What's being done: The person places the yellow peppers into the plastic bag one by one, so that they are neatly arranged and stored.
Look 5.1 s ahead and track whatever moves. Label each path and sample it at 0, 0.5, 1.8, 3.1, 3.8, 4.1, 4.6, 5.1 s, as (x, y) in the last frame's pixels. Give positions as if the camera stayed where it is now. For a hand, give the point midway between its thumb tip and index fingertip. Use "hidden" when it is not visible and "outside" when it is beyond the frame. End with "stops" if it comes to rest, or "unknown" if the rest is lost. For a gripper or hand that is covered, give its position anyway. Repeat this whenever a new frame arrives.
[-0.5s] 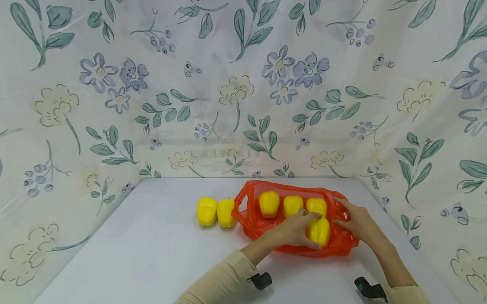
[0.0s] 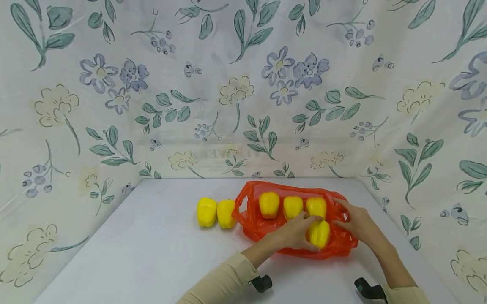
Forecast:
yellow bell pepper: (206, 212) (206, 212) (206, 212) (207, 212) (205, 210) (204, 205) (207, 196) (223, 195)
left hand: (317, 236) (304, 226) (197, 202) (202, 211) (199, 209) (197, 205) (201, 196) (217, 195)

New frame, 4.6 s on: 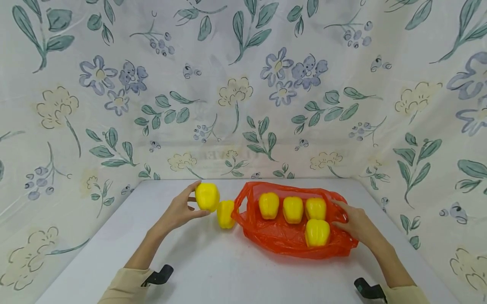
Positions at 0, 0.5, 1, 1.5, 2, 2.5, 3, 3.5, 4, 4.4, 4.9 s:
yellow bell pepper: (207, 197) (223, 195) (244, 199) (268, 209) (286, 219) (289, 226) (291, 223) (293, 227) stops
left hand: (201, 197) (216, 195) (237, 198) (263, 207) (279, 217) (283, 223) (285, 221) (287, 224) (283, 220) (253, 203) (220, 199)

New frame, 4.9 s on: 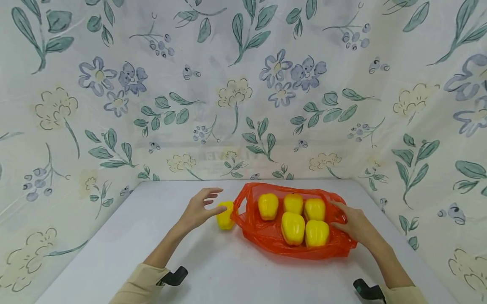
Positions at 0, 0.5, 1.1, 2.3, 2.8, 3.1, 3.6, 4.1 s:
yellow bell pepper: (225, 215) (225, 215) (225, 215) (222, 208) (221, 193) (228, 188) (247, 195) (261, 209)
left hand: (220, 200) (218, 209) (221, 214) (216, 209) (216, 195) (222, 190) (241, 195) (255, 208)

